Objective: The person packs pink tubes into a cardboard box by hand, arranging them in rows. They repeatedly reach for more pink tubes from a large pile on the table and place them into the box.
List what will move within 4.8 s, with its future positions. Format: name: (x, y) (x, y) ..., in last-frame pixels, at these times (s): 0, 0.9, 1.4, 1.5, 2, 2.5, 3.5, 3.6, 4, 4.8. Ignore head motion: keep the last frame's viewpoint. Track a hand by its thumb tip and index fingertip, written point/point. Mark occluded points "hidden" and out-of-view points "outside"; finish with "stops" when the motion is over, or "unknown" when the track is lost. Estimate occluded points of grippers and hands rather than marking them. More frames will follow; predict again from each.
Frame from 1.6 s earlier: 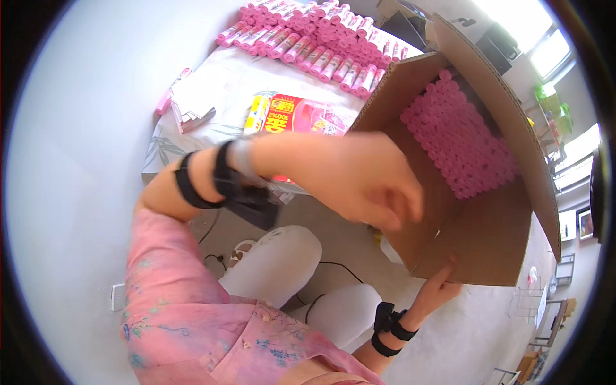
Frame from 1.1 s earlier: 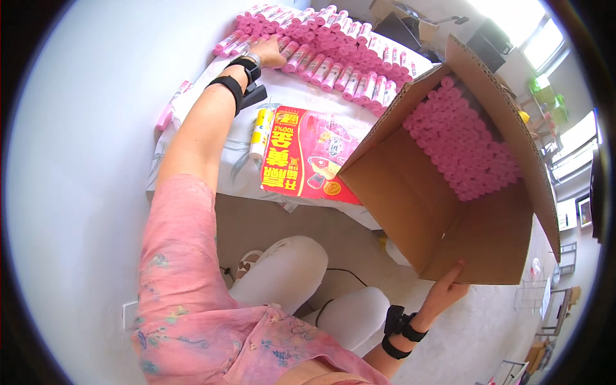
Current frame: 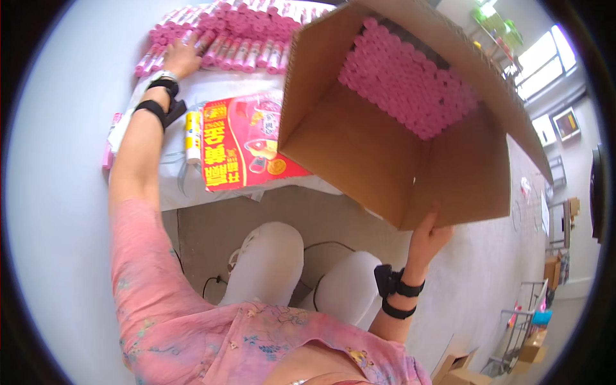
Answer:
large open cardboard box: (404, 120) (402, 121) (401, 123) (399, 124) (400, 125) (399, 126) (398, 128) (398, 128) (396, 129) (403, 134)
bunch of pink tubes: (187, 44) (423, 137) (385, 145) (379, 142) (394, 149) (390, 148) (391, 148) (392, 148) (387, 145) hidden
single pink tube: hidden (373, 96) (351, 118) (347, 117) (353, 114) stops
left hand: (198, 56)/(200, 31) (354, 152)/(387, 105) (343, 154)/(353, 116) (337, 156)/(346, 119) (347, 155)/(351, 130) (349, 153)/(359, 128) (341, 140)/(350, 126) (342, 142)/(351, 128) (347, 153)/(360, 129) (424, 82)/(448, 62)

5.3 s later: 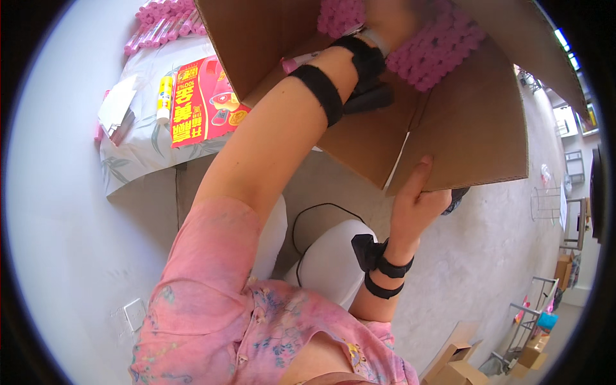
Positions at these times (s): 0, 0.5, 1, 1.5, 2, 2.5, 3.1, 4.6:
large open cardboard box: (387, 77) (389, 81) (387, 79) (385, 79) (385, 80) (384, 79) (386, 81) (407, 74)
single pink tube: (300, 62) (300, 62) (300, 62) (300, 62) (318, 53) hidden hidden hidden
left hand: outside (424, 1)/outside outside (330, 42)/(333, 24) (307, 60)/(312, 46) outside outside (145, 33)/(144, 24)
right hand: (423, 162)/(418, 164) (430, 165)/(423, 167) (432, 161)/(422, 178) (427, 162)/(418, 173) (431, 162)/(422, 173) (430, 160)/(418, 171) (431, 162)/(423, 170) (448, 172)/(449, 167)

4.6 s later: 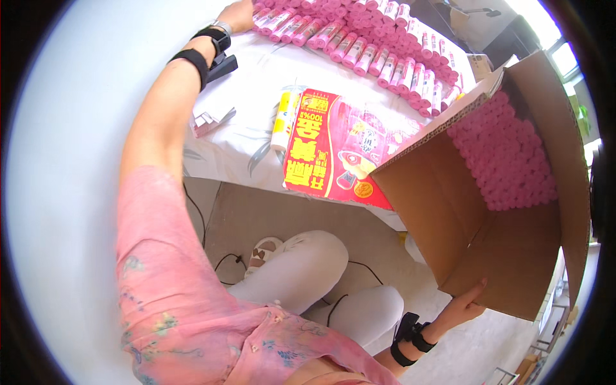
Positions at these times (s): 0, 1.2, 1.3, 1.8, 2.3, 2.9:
large open cardboard box: (486, 193) (486, 188) (489, 191) (480, 194) (472, 195) (471, 193)
bunch of pink tubes: (250, 18) (235, 13) (247, 5) (486, 255) (449, 199) (462, 210)
left hand: (260, 17)/(262, 5) (242, 22)/(230, 9) (253, 15)/outside (387, 235)/(461, 188) (422, 206)/(453, 180) (420, 203)/(437, 176)

